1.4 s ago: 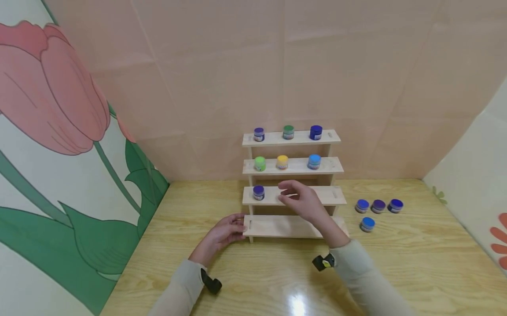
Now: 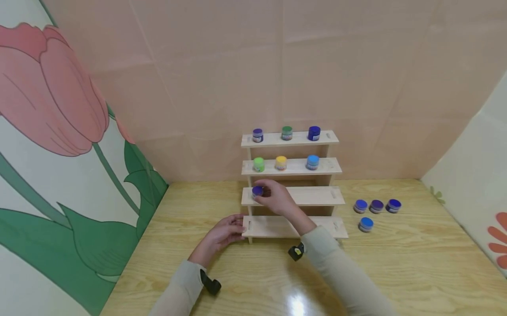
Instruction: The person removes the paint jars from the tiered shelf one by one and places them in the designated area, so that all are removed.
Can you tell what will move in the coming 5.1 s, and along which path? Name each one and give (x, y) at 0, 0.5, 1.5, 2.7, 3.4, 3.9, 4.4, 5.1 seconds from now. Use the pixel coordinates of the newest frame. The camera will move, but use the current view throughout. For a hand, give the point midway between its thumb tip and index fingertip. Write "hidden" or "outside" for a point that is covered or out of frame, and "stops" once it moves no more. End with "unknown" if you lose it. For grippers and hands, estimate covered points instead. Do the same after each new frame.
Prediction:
purple paint jar: (257, 193) (258, 192) (299, 192) (367, 205) (382, 216) (385, 220) stops
right hand: (263, 191) (264, 191) (305, 191) (373, 203) (387, 214) (391, 218) (390, 221) (383, 193)

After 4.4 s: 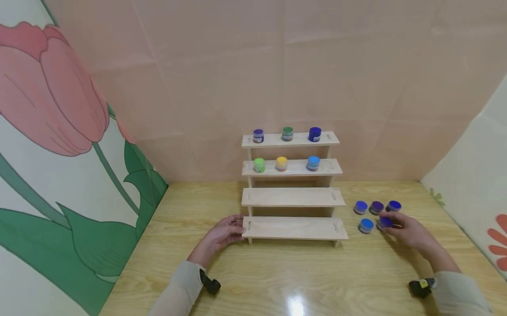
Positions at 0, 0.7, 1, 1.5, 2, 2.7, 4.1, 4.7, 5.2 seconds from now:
light blue paint jar: (313, 163) (313, 163) (313, 163) (313, 163) (313, 163) (313, 163) (347, 166) (374, 182) (390, 195)
right hand: (390, 223) (383, 195) (369, 180) (348, 166) (334, 159) (321, 157) (351, 163) (380, 179) (397, 193)

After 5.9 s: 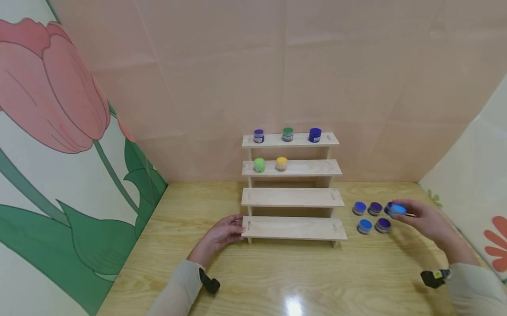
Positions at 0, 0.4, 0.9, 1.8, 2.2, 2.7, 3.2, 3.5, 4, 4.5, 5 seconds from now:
light blue paint jar: (398, 212) (401, 217) (401, 222) stops
right hand: (403, 209) (407, 215) (407, 218) (398, 195) (370, 177) (340, 166) (316, 162) (308, 160) (297, 159) (290, 161) (289, 160)

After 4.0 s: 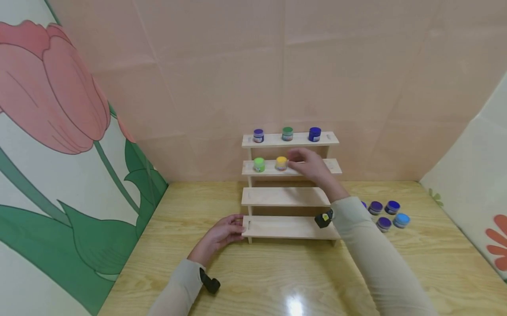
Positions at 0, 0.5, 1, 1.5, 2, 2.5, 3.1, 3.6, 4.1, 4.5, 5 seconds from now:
yellow paint jar: (281, 163) (281, 163) (282, 162) (300, 162) (328, 171) (360, 188) (381, 214) (378, 233) (374, 245) stops
right hand: (297, 159) (290, 160) (289, 160) (306, 160) (334, 169) (366, 185) (387, 212) (385, 231) (379, 242) (378, 247) (378, 234)

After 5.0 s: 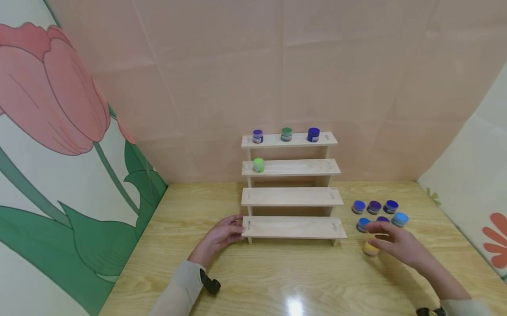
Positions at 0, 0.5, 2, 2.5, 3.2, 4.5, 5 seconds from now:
light green paint jar: (258, 165) (258, 165) (258, 165) (258, 165) (258, 164) (305, 178) (333, 191)
right hand: (377, 234) (348, 200) (279, 164) (270, 159) (265, 162) (311, 177) (339, 190)

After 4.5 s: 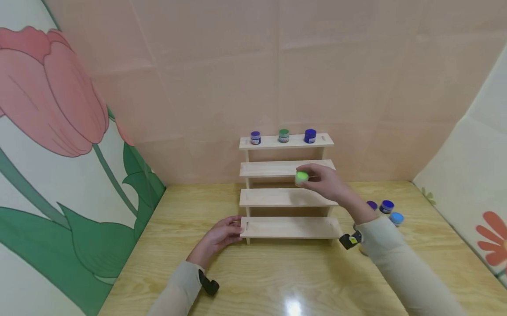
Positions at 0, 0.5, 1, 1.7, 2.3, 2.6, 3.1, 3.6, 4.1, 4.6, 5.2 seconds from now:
light green paint jar: (302, 178) (329, 191) (355, 205) (380, 225) (389, 234) (390, 238) stops
right hand: (308, 177) (336, 190) (362, 203) (387, 223) (395, 232) (397, 236) (397, 240) (397, 227) (378, 184) (352, 153) (332, 133)

